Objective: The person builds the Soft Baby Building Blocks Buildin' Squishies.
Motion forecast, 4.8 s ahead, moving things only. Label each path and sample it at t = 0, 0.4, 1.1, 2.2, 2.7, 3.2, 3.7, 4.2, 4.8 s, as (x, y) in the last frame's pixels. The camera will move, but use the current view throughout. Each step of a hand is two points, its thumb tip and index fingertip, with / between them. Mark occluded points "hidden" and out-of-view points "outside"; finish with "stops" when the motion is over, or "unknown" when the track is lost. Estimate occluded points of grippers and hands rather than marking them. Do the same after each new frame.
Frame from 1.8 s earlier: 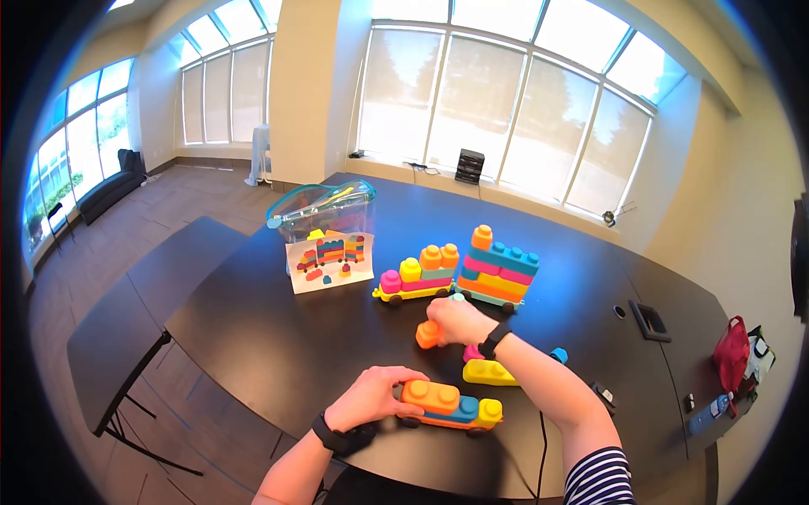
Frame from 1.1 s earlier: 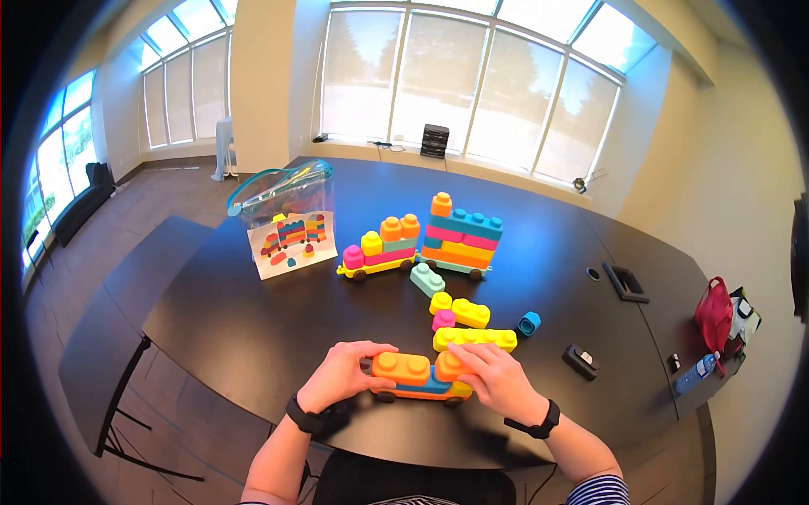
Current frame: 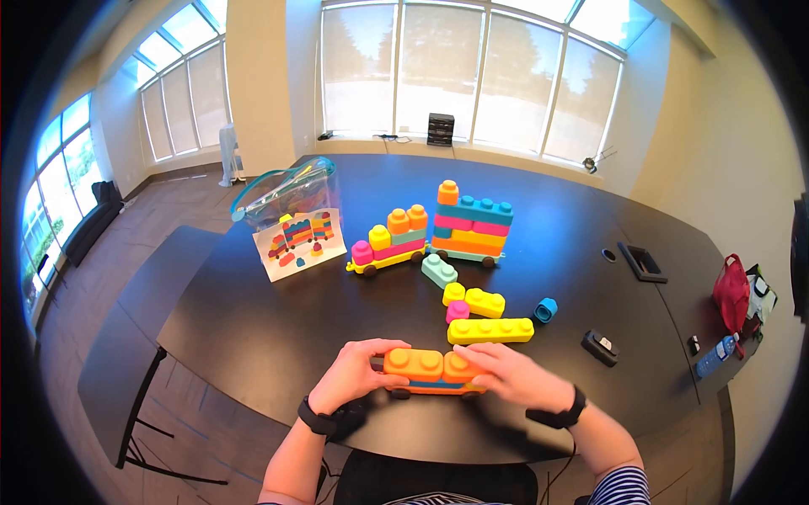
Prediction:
yellow two-stud block: (484, 303) (484, 303) (422, 348) (418, 357) stops
yellow single-stud block: (454, 293) (454, 293) (454, 293) (454, 293) (452, 291) (469, 329) (459, 359) (457, 358) (467, 361)
right hand: (473, 386)/(459, 350) (488, 300)/(487, 278) (429, 361)/(415, 320) (450, 311)/(442, 285) (442, 301)/(457, 283) (473, 347)/(461, 311) (460, 376)/(446, 341) (460, 376)/(443, 341) (540, 303)/(549, 301)

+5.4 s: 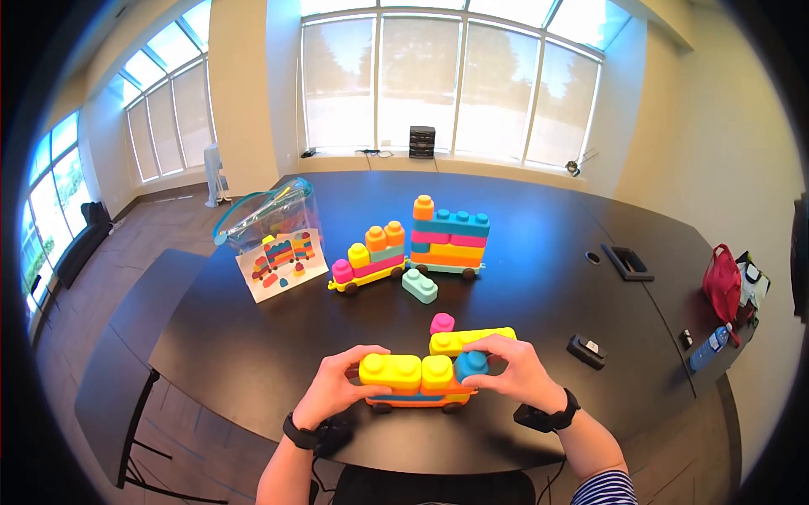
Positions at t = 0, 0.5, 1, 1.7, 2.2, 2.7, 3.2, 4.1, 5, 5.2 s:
toy train car with orange base: (418, 398) (418, 399) (418, 399) (418, 398) (420, 399) (419, 399) (414, 400) (387, 391) (395, 398) (393, 398)
long yellow four-stud block: (471, 340) (471, 340) (471, 340) (470, 342) (421, 355) (415, 360) (406, 365) (389, 369) stops
mint two-stud block: (420, 285) (420, 285) (420, 285) (420, 285) (420, 285) (420, 285) (420, 285) (417, 289) (391, 353) (388, 354)
left hand: (389, 390)/(386, 353) (389, 389)/(387, 352) (392, 390)/(390, 353) (387, 390)/(385, 353) (390, 390)/(383, 347) (392, 390)/(382, 341) (385, 388)/(385, 339) (352, 376)/(352, 338) (366, 378)/(362, 334) (361, 377)/(357, 338)
right hand: (463, 384)/(465, 346) (454, 388)/(461, 354) (441, 391)/(445, 355) (485, 355)/(479, 326) (450, 370)/(432, 333) (447, 373)/(424, 345) (435, 373)/(416, 349) (424, 297)/(424, 281) (412, 365)/(396, 345) (419, 361)/(392, 340)

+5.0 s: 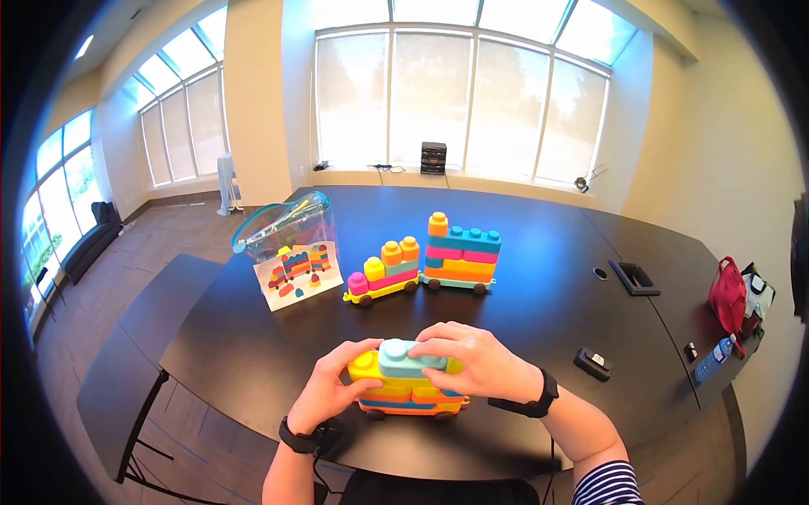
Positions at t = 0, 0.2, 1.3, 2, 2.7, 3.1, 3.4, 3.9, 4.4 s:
toy train car with orange base: (410, 404) (408, 404) (399, 402) (416, 401) (524, 318) (535, 297) (534, 293) (528, 289) (527, 289)
yellow two-stud block: (387, 391) (387, 391) (387, 391) (387, 391) (521, 297) (532, 273) (532, 268) (525, 262) (522, 262)
yellow single-stud block: (425, 393) (425, 393) (425, 393) (425, 393) (549, 303) (558, 280) (557, 275) (549, 270) (546, 270)
blue single-stud block: (476, 383) (476, 383) (476, 383) (476, 383) (563, 308) (569, 287) (568, 282) (561, 278) (559, 278)
long yellow four-stud block: (404, 376) (404, 376) (404, 376) (404, 376) (540, 288) (550, 267) (549, 263) (541, 258) (539, 258)
mint two-stud block: (411, 359) (409, 360) (411, 358) (411, 358) (555, 270) (562, 247) (561, 240) (553, 236) (550, 237)
pink single-stud block: hidden hidden (449, 358) (469, 355) (572, 280) (579, 263) (578, 260) (570, 256) (567, 255)
left hand: (382, 384)/(380, 343) (377, 384)/(375, 346) (366, 382)/(362, 347) (388, 383)/(384, 347) (469, 267)/(466, 212) (492, 261)/(494, 227) (482, 265)/(481, 243) stops
right hand: (428, 372)/(414, 353) (435, 368)/(410, 348) (443, 377)/(439, 341) (450, 402)/(448, 364) (550, 322)/(553, 301) (559, 302)/(563, 286) (558, 294)/(563, 280) (551, 290)/(555, 278) (547, 293)/(551, 278)

